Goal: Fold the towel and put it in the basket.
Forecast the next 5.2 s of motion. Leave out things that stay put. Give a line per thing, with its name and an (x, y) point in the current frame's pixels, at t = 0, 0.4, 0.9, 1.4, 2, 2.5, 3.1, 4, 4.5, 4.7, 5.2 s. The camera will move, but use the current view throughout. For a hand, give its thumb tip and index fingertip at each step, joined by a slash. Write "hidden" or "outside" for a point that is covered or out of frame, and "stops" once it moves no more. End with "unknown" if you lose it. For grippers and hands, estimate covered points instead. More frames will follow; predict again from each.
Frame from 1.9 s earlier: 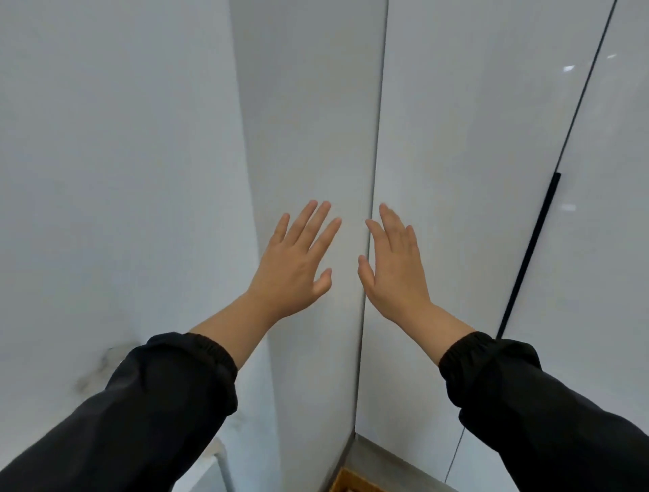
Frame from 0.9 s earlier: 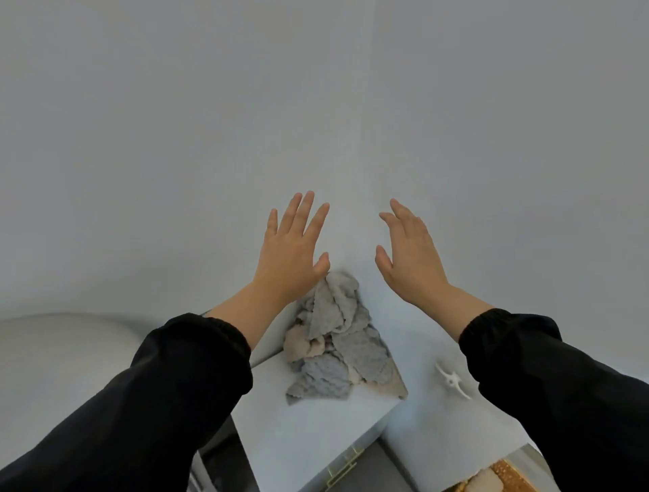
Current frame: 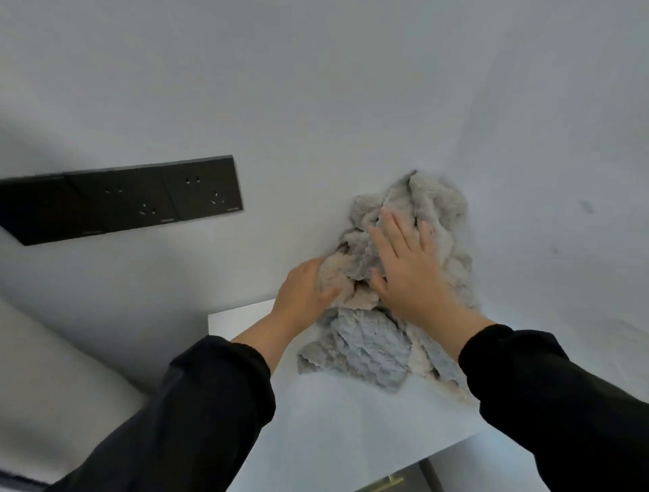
beige textured towel: (343, 282) (343, 276) (300, 295) (362, 378) (484, 462) outside (438, 472) (333, 429) (328, 407) (320, 412) (334, 391)
left hand: (340, 287)/(323, 255) (325, 288)/(324, 290) (262, 299)/(263, 313) (320, 402)/(332, 418) outside outside outside (242, 407)/(254, 417) (257, 433)/(259, 424) (242, 444)/(246, 428) (271, 445)/(282, 433)
right hand: (376, 266)/(375, 227) (373, 270)/(378, 239) (376, 286)/(382, 251) (399, 419)/(399, 424) outside outside outside (413, 394)/(426, 420) (400, 432)/(394, 434) (385, 453)/(375, 456) (392, 432)/(393, 423)

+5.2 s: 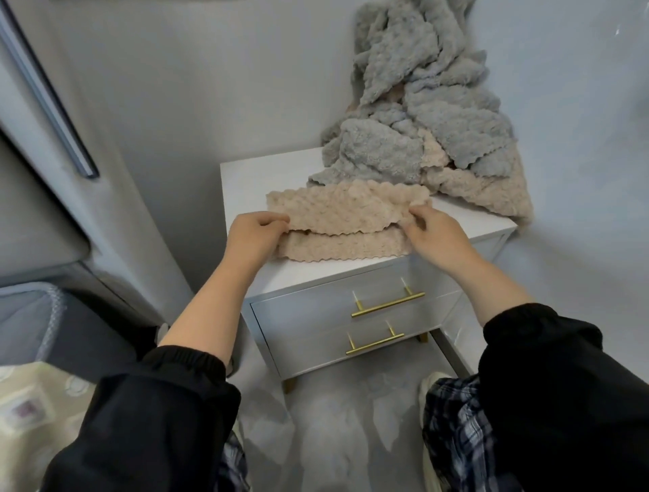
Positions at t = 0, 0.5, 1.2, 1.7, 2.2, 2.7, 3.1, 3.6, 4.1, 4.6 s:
beige textured towel: (347, 220) (354, 231) (343, 227) (340, 218) (342, 218) (338, 220) (337, 224) (339, 225) (352, 229) (384, 253)
left hand: (281, 223)/(292, 216) (267, 221)/(277, 216) (308, 242)/(305, 218) (327, 237)/(318, 206) (326, 247)/(318, 214) (289, 249)/(301, 242) (271, 257)/(289, 254) (320, 240)/(317, 223) (347, 251)/(333, 235) (374, 242)/(376, 244)
right hand: (407, 220)/(409, 223) (443, 216)/(441, 210) (393, 236)/(398, 230) (428, 236)/(409, 208) (428, 213)/(426, 214) (427, 239)/(421, 244) (427, 241)/(421, 245) (422, 220)/(444, 239) (432, 242)/(441, 246) (422, 207)/(428, 188)

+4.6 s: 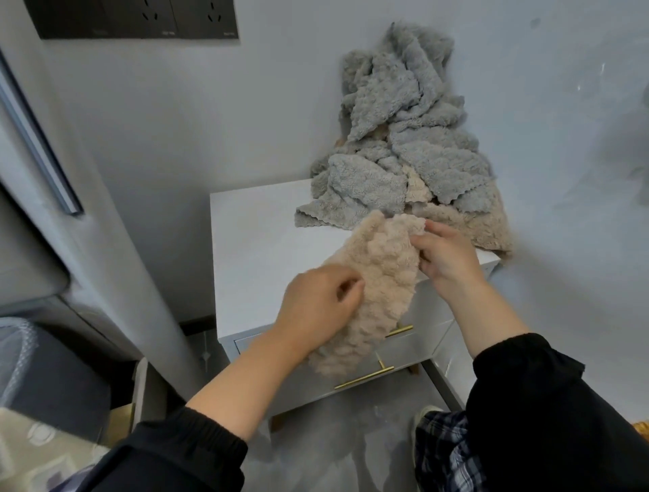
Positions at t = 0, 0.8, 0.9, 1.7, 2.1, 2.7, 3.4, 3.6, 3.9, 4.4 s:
beige textured towel: (371, 287) (354, 301) (352, 303) (345, 285) (350, 294) (350, 299) (345, 291) (343, 281) (345, 280) (347, 288)
left hand: (361, 277)/(362, 278) (328, 248)/(332, 246) (330, 252)/(333, 252) (295, 228)/(309, 224) (313, 242)/(315, 241) (315, 262)/(309, 258) (303, 261)/(309, 248) (304, 243)/(308, 236) (302, 249)/(309, 244) (302, 277)/(310, 267)
right hand: (408, 241)/(413, 223) (375, 259)/(370, 255) (376, 266)/(388, 258) (381, 215)/(373, 221) (378, 241)/(374, 236) (372, 256)/(377, 238) (376, 254)/(376, 237) (377, 243)/(377, 231) (378, 249)/(374, 237) (384, 275)/(379, 267)

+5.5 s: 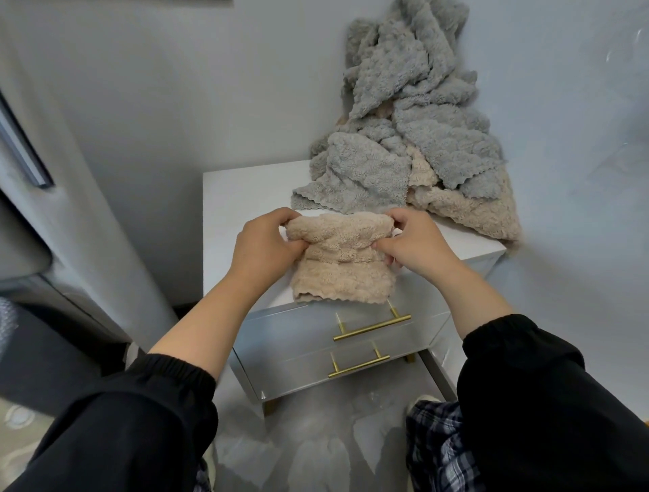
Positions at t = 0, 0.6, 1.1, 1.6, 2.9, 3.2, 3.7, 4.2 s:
beige textured towel: (342, 256) (344, 242) (346, 251) (347, 253) outside outside outside outside
left hand: (303, 241)/(306, 224) (299, 246)/(306, 229) (323, 252)/(311, 255) (330, 262)/(318, 249) (593, 378)/(585, 353) outside (552, 488)/(529, 490) outside
right hand: (374, 244)/(367, 222) (388, 243)/(371, 220) (370, 246)/(383, 246) (372, 256)/(368, 227) outside outside outside outside

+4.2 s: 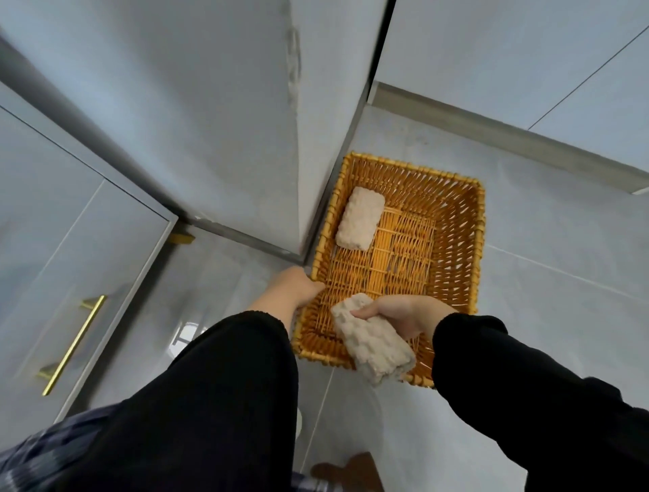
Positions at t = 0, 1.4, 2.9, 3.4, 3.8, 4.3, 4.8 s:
beige textured towel: (371, 340) (381, 266) (383, 272) (383, 272) hidden hidden hidden
wicker basket: (392, 269) (369, 320) (365, 358) (365, 358) hidden hidden hidden
left hand: (326, 282)/(315, 289) (304, 271)/(308, 277) (308, 219)/(296, 173) unknown
right hand: (351, 315)/(352, 330) (390, 264)/(394, 261) (379, 195)/(382, 149) unknown

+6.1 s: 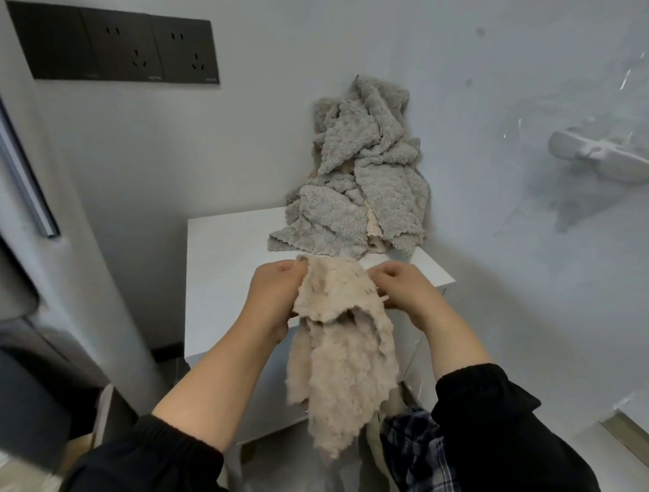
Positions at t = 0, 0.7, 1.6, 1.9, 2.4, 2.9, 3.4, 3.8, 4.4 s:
beige textured towel: (342, 345) (325, 298) (315, 312) (327, 306) (319, 316) (309, 309) (318, 275) (315, 283) (316, 285)
left hand: (315, 265)/(303, 278) (282, 246)/(294, 247) (266, 243)/(274, 244) (282, 242)/(284, 252) (255, 263)/(261, 262) (234, 241)/(256, 245) (249, 233)/(250, 237) (241, 269)/(250, 259) (223, 289)/(252, 283)
right hand: (366, 274)/(363, 285) (342, 256)/(340, 267) (395, 291)/(396, 294) (394, 254)/(411, 269) (401, 269)/(423, 281) (400, 254)/(391, 256) (385, 241)/(385, 241) (388, 286)/(383, 277) (390, 305)/(384, 298)

